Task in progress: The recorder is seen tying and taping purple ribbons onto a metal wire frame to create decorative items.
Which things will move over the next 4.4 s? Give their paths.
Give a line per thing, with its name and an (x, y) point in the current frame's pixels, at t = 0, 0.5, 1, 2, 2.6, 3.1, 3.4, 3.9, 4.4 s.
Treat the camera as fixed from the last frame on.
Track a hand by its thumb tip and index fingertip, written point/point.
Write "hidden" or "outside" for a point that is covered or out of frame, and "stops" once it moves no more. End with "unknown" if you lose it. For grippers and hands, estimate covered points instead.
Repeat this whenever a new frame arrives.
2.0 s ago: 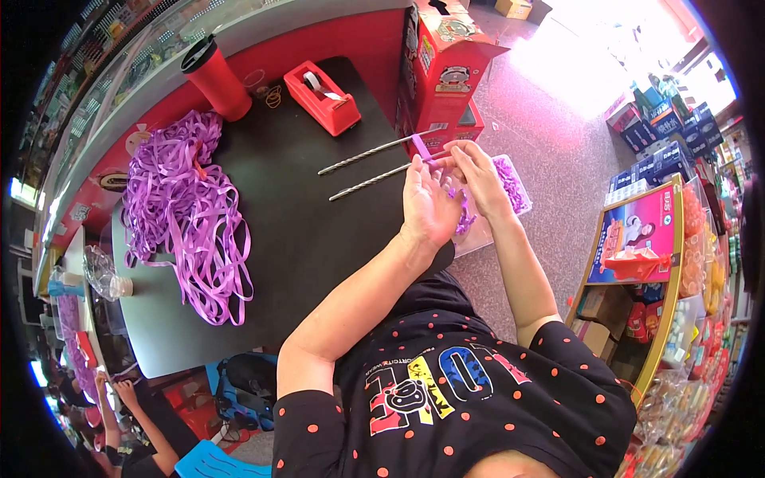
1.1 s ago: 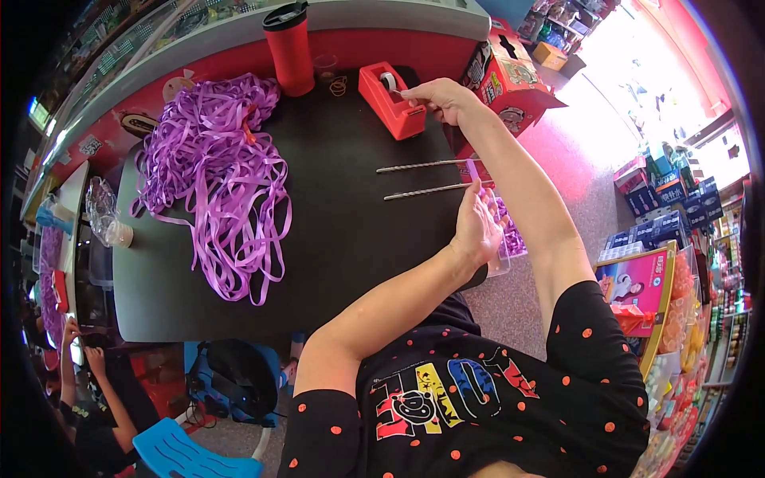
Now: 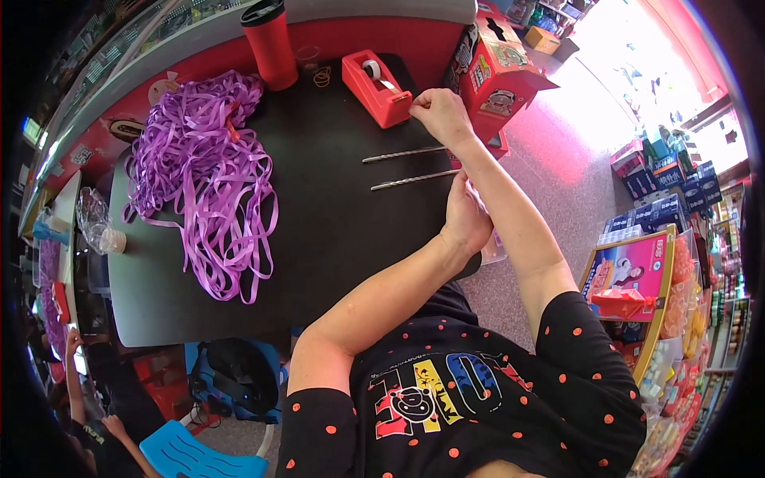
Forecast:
small piece of clear tape: (410, 105) (487, 169) (491, 180) (462, 164) (463, 165) hidden hidden hidden hidden
left hand: (469, 165)/(490, 159) (492, 181)/(480, 169) (491, 190)/(477, 171) (494, 188)/(474, 171) (495, 200)/(474, 170) (494, 205)/(464, 178) (493, 206)/(465, 177) (492, 211)/(469, 171) (490, 208)/(472, 170)
right hand: (407, 110)/(414, 109) (498, 169)/(493, 171) (502, 184)/(498, 176) (462, 157)/(464, 160) (470, 157)/(465, 162) (461, 167)/(442, 161) (462, 163)/(450, 166) (475, 157)/(467, 161) (470, 161)/(460, 165)

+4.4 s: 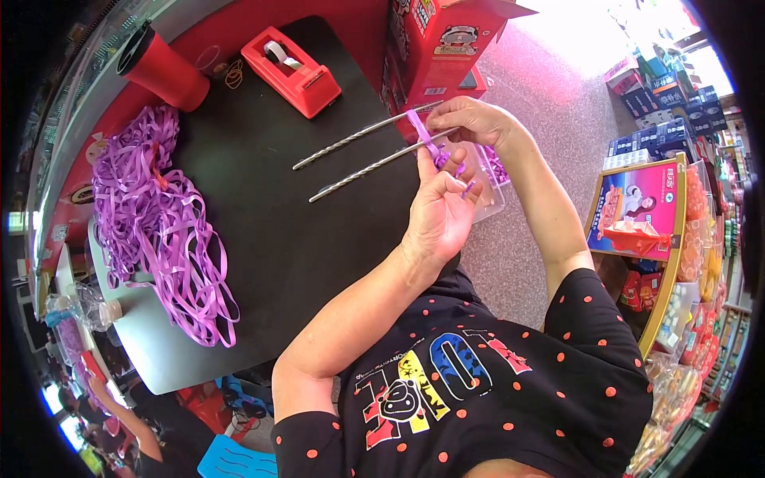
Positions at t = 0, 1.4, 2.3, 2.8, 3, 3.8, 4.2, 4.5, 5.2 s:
purple ribbon loop: (422, 131) (423, 131) (473, 102) hidden hidden hidden hidden hidden hidden
purple ribbon loop: hidden hidden hidden hidden hidden hidden (104, 229) (64, 288) (523, 117)
purple ribbon loop: hidden hidden hidden hidden hidden (144, 319) (298, 207) (326, 236) (326, 236)
left hand: (462, 187)/(435, 135) (462, 179)/(435, 134) (227, 303)/(230, 283) (157, 223)/(155, 217) (163, 212)/(160, 204) unknown
right hand: (433, 120)/(422, 125) (460, 132)/(437, 128) (463, 87)/(465, 94) (481, 176)/(473, 174) (492, 209)/(485, 209) (521, 153)/(516, 141) (483, 182)/(476, 174) (515, 184)/(505, 167) (550, 129)/(542, 126)

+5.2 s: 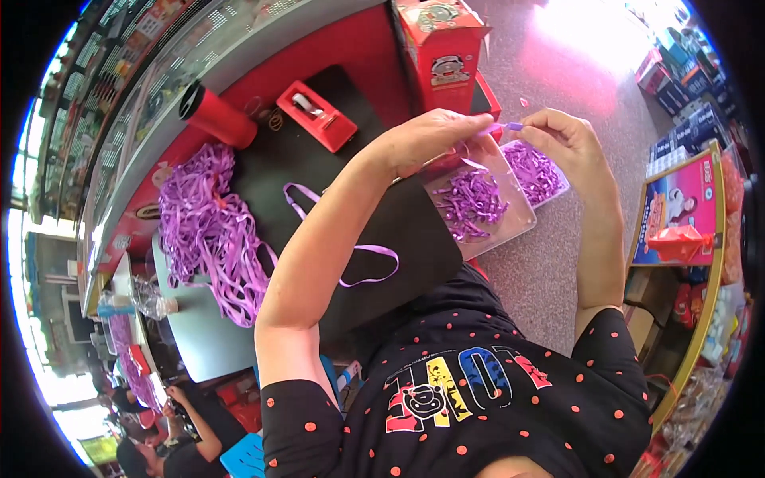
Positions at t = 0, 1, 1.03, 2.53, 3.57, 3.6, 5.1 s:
purple ribbon loop: (500, 127) (455, 120) (455, 120) (423, 138) (422, 144) stops
left hand: (491, 122)/(494, 152) (461, 93)/(456, 94) (461, 93)/(456, 93) (411, 128)/(412, 121) (413, 134)/(412, 130) (413, 135)/(413, 129) (418, 137)/(417, 134)
right hand: (525, 132)/(521, 132) (482, 106)/(480, 100) (482, 107)/(480, 101) (429, 146)/(421, 149) (430, 146)/(418, 150) (430, 146)/(418, 150) (426, 152)/(419, 147)

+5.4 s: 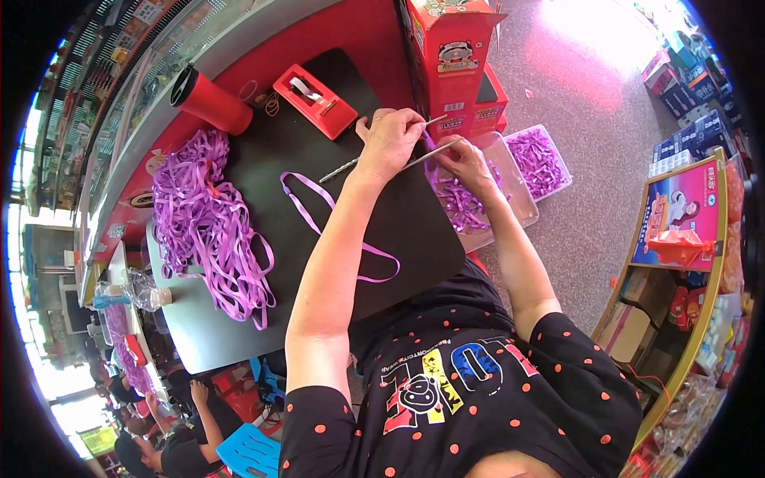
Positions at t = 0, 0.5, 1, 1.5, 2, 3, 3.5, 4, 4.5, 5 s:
purple ribbon loop: (430, 146) (443, 155) (441, 161) (440, 165) (442, 164) (440, 177) (454, 200) (469, 205) (445, 102) (404, 103)
left hand: (422, 125)/(419, 126) (423, 124)/(420, 124) (421, 125)/(417, 123) (420, 126)/(417, 125) (421, 126)/(417, 124) (418, 122)/(415, 124) (421, 118)/(419, 115) (421, 112)/(422, 106) (419, 117)/(406, 84) (416, 140)/(378, 89)
right hand: (438, 154)/(438, 142) (466, 190)/(465, 186) (471, 198)/(466, 197) (461, 202)/(455, 203) (462, 197)/(454, 198) (465, 231)/(460, 226) (482, 283)/(485, 277) (511, 295)/(511, 285) (546, 42)/outside (392, 30)/(376, 31)

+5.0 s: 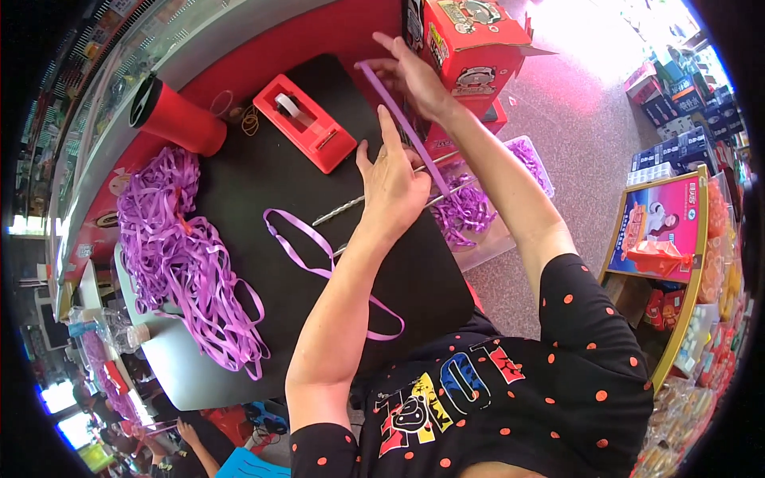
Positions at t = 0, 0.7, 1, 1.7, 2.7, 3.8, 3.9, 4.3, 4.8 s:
purple ribbon loop: (405, 128) (440, 202) (461, 219) (428, 148) (441, 182) stops
left hand: (419, 172)/(379, 112) (412, 176)/(402, 114) (414, 171)/(405, 111) (416, 169)/(393, 105) (425, 155)/(442, 145) (431, 187)/(477, 190) (430, 188)/(477, 192) (409, 190)/(465, 180) (424, 190)/(468, 177)
right hand: (397, 40)/(374, 38) (486, 237)/(469, 224) (542, 258)/(510, 240) (463, 70)/(424, 62) (482, 189)/(464, 184) (478, 182)/(464, 177) (478, 183)/(464, 178) (485, 182)/(471, 173) (327, 96)/(332, 100)

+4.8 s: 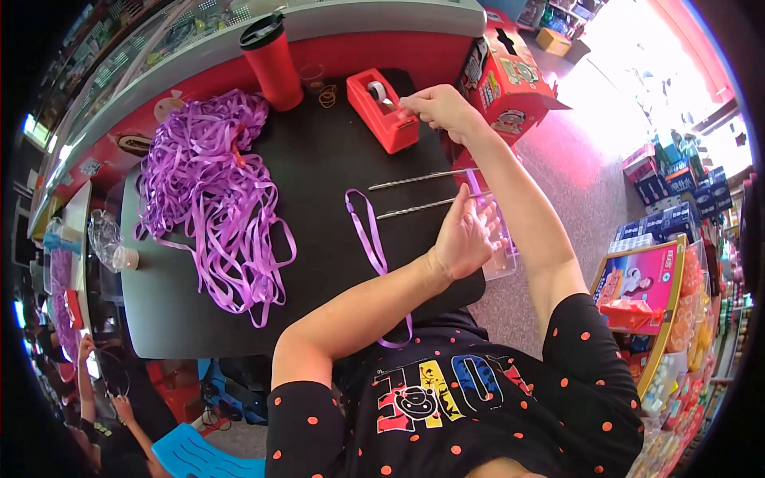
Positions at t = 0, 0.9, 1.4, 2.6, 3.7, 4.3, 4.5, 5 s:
small piece of clear tape: hidden (401, 109) (408, 122) (484, 206) (473, 183) (471, 187) (472, 186) hidden
left hand: (461, 185)/(489, 191) (464, 182)/(482, 192) (464, 180)/(495, 183) (496, 214)/(485, 194) (502, 219)/(488, 193) (501, 216)/(487, 193) (497, 217)/(486, 194) (496, 220)/(484, 197)
right hand: (404, 97)/(402, 102) (413, 113)/(415, 120) (412, 125)/(416, 131) (500, 217)/(497, 207) (474, 181)/(478, 182) (474, 181)/(480, 175) (477, 179)/(479, 177) (467, 194)/(452, 187)

